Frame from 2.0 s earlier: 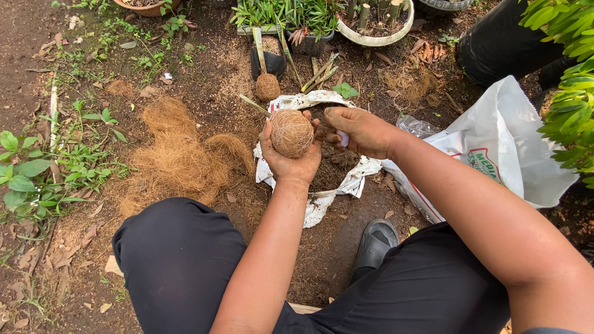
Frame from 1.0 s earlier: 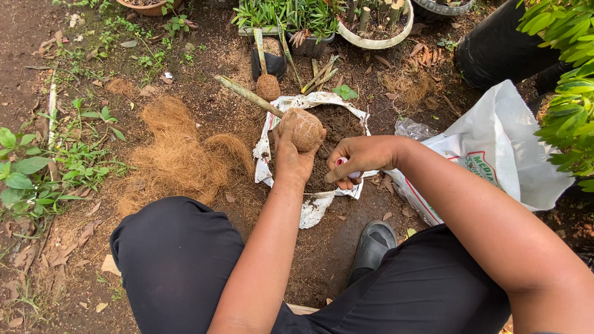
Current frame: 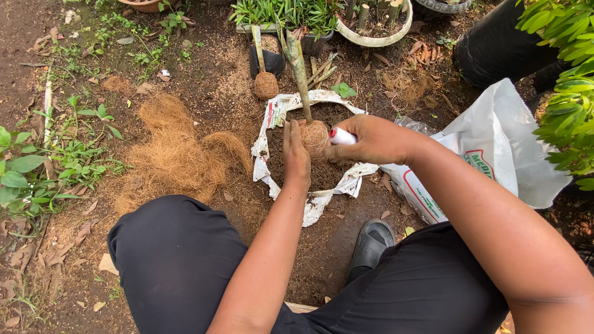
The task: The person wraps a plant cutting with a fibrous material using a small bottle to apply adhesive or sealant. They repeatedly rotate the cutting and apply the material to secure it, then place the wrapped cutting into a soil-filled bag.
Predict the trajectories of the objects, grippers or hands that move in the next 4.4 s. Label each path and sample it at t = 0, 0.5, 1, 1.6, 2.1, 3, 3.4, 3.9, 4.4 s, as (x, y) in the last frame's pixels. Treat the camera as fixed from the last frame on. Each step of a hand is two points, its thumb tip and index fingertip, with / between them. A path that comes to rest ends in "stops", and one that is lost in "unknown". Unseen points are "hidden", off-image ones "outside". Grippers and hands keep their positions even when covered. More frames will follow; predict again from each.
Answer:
fiber-wrapped ball with plant cutting: (314, 138) (325, 148) (330, 154) (345, 173) (335, 162) (300, 133) (310, 134) (321, 134) (327, 144)
white thread spool with red core: (342, 136) (351, 112) (372, 91) (384, 75) (363, 96) (346, 136) (343, 160) (354, 149) (363, 133)
left hand: (292, 124)/(306, 122) (317, 131)/(322, 129) (316, 131)/(335, 133) (336, 143)/(358, 151) (318, 137)/(346, 128) (287, 124)/(297, 114) (318, 131)/(305, 117) (336, 144)/(307, 124) (348, 157)/(330, 134)
right hand: (326, 154)/(342, 157) (334, 124)/(350, 122) (349, 92)/(364, 99) (368, 72)/(384, 71) (349, 101)/(361, 96) (330, 152)/(346, 154) (336, 180)/(347, 170) (345, 170)/(352, 166) (341, 150)/(357, 146)

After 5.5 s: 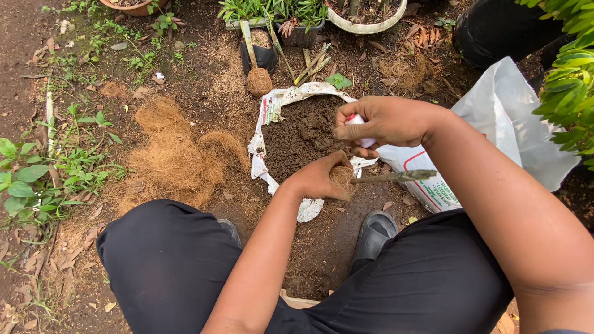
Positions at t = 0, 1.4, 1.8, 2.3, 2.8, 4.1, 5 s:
fiber-wrapped ball with plant cutting: (342, 179) (331, 141) (297, 128) (284, 128) (283, 127) (301, 132) (337, 164)
white thread spool with red core: (359, 130) (369, 90) (352, 101) (329, 131) (332, 131) (308, 149) (337, 109)
left hand: (345, 199)/(347, 166) (331, 157)/(334, 119) (282, 127)/(293, 112) (266, 116)/(288, 108) (262, 119)/(272, 111) (313, 136)/(309, 129) (328, 151)/(339, 132)
right hand: (335, 134)/(347, 141) (345, 98)/(357, 91) (329, 111)/(343, 100) (308, 147)/(325, 147) (312, 146)/(329, 148) (298, 165)/(311, 155) (317, 118)/(328, 134)

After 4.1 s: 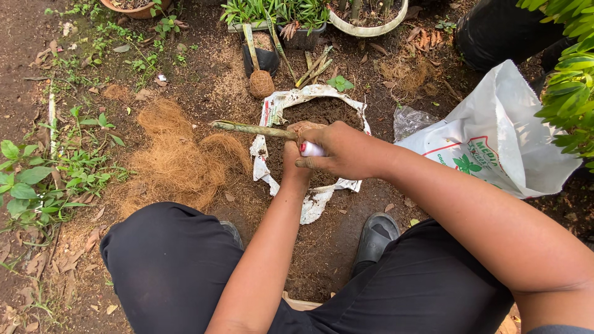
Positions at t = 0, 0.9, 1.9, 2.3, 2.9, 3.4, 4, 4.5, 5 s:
fiber-wrapped ball with plant cutting: (303, 133) (338, 165) (307, 136) (300, 141) (286, 134) (283, 127) (294, 129) (300, 134) (313, 140)
white thread spool with red core: (311, 149) (339, 110) (349, 116) (339, 121) (326, 127) (311, 146) (313, 158) (325, 136) (340, 112)
left hand: (314, 136)/(311, 130) (330, 151)/(341, 133) (278, 128)/(298, 114) (277, 138)/(295, 120) (261, 138)/(282, 118) (255, 130)/(273, 116) (275, 123)/(285, 126) (298, 125)/(284, 129) (313, 130)/(300, 125)
right hand: (301, 165)/(313, 155) (319, 118)/(330, 135) (329, 96)/(338, 108) (318, 121)/(330, 131) (308, 127)/(317, 134) (303, 157)/(308, 147) (305, 171)/(317, 170) (307, 147)/(320, 151) (320, 116)/(330, 129)

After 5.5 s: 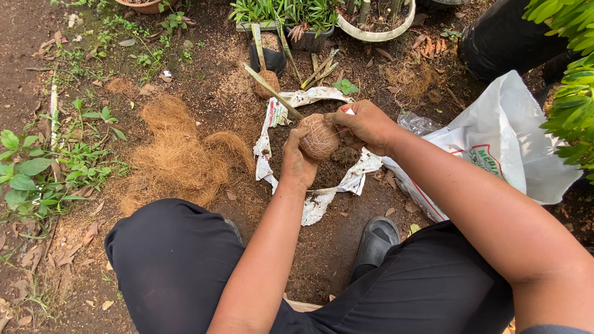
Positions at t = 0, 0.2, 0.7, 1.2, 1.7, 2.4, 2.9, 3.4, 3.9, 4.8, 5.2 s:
fiber-wrapped ball with plant cutting: (317, 136) (315, 137) (311, 131) (305, 131) (315, 132) (313, 127) (309, 132) (303, 127) (305, 126) (293, 115) (273, 118)
white thread spool with red core: (348, 110) (345, 113) (346, 109) (340, 115) (350, 108) (375, 103) (455, 126) (532, 155) (365, 118) (301, 99) (286, 96)
left hand: (305, 128)/(311, 121) (308, 130)/(309, 119) (307, 132)/(309, 116) (305, 130)/(308, 119) (308, 134)/(315, 118) (329, 142)/(319, 108) (321, 154)/(317, 113) (288, 124)/(297, 109) (311, 123)/(304, 112) (292, 121)/(282, 105) (272, 122)/(260, 105)
right hand: (328, 116)/(341, 125) (325, 116)/(334, 128) (324, 111)/(340, 121) (319, 122)/(331, 129) (326, 113)/(340, 124) (336, 100)/(354, 118) (332, 122)/(343, 133) (317, 151)/(326, 136) (320, 135)/(321, 132) (301, 119)/(309, 118) (277, 123)/(285, 119)

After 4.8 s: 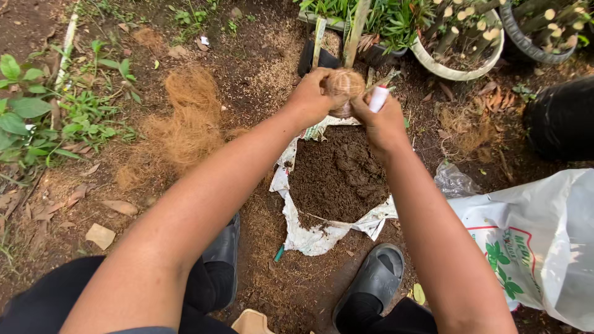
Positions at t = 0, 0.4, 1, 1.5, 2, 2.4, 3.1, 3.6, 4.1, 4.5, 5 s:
fiber-wrapped ball with plant cutting: (344, 90) (321, 87) (298, 88) (276, 80) (386, 7) stops
white thread spool with red core: (379, 98) (355, 85) (321, 85) (317, 91) (303, 133) (295, 146) (299, 144) (346, 126) stops
striped snake plant leaf cutting: (388, 23) (388, 23) (388, 23) (388, 23) (388, 23) (388, 23) (388, 23) (388, 23) (388, 23) outside outside
left hand: (343, 101)/(335, 78) (318, 95)/(309, 71) (283, 106)/(293, 70) (278, 92)/(266, 69) (284, 141)/(282, 143) (285, 158)/(288, 158) (295, 150)/(292, 144) (343, 93)/(335, 84) (378, 75)/(373, 43) (399, 64)/(404, 33) (396, 65)/(400, 57)
right hand: (354, 101)/(363, 102) (324, 98)/(334, 95) (305, 102)/(318, 100) (321, 96)/(310, 102) (311, 136)/(303, 142) (294, 162)/(305, 160) (304, 153)/(310, 153) (362, 93)/(365, 96) (395, 64)/(401, 51) (401, 48)/(403, 39) (432, 54)/(433, 49)

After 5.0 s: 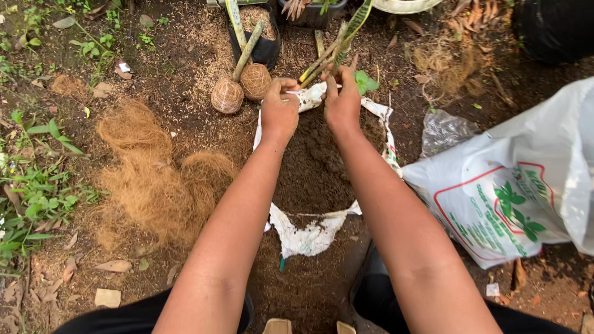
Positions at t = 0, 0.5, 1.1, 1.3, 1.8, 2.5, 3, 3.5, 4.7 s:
striped snake plant leaf cutting: (346, 42) (376, 104) (380, 103) (377, 102) (376, 103) (379, 113) (389, 133) (389, 140) (406, 160)
left hand: (293, 99)/(295, 87) (302, 131)/(300, 127) (306, 133)/(301, 112) (306, 135)/(303, 118) (287, 126)/(294, 111) (303, 124)/(290, 120) (295, 122)/(294, 114) (294, 110)/(283, 103) (301, 114)/(303, 105)
right hand: (328, 77)/(328, 69) (353, 118)/(351, 111) (348, 120)/(345, 113) (347, 118)/(344, 112) (346, 115)/(342, 110) (341, 111)/(336, 106) (341, 106)/(335, 98) (343, 103)/(337, 96) (344, 96)/(343, 92)

